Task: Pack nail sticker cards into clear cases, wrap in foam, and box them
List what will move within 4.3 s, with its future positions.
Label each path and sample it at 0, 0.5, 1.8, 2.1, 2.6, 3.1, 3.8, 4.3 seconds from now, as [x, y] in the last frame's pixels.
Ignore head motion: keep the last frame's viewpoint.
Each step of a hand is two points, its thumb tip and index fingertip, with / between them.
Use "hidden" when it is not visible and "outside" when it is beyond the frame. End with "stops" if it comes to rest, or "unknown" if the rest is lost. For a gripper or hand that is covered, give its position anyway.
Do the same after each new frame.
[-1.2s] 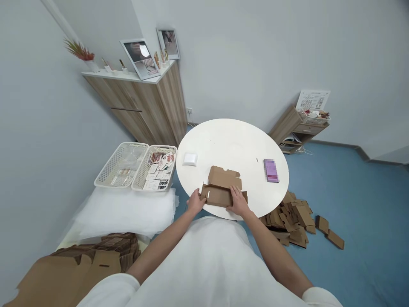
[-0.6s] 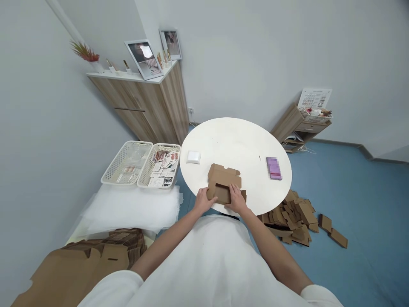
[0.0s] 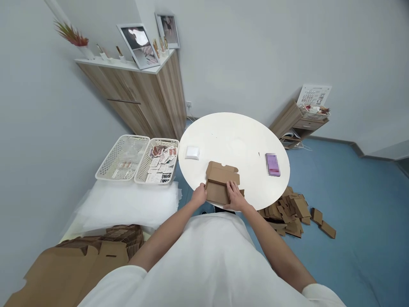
brown cardboard mailer box: [222, 183] [220, 182] [232, 181] [236, 176] [240, 167] [241, 162] stops
left hand: [205, 191]/[205, 188] [212, 202]/[207, 181] [224, 205]/[221, 181] [230, 197]/[224, 175] [235, 183]/[228, 172] [227, 184]/[218, 173] [188, 161]/[186, 155] [188, 162]/[187, 156]
right hand: [223, 209]/[227, 182] [225, 209]/[226, 183] [244, 195]/[244, 191] [247, 190]/[247, 186] [246, 181]/[250, 174] [253, 180]/[257, 173] [203, 162]/[205, 161] [197, 158]/[199, 156]

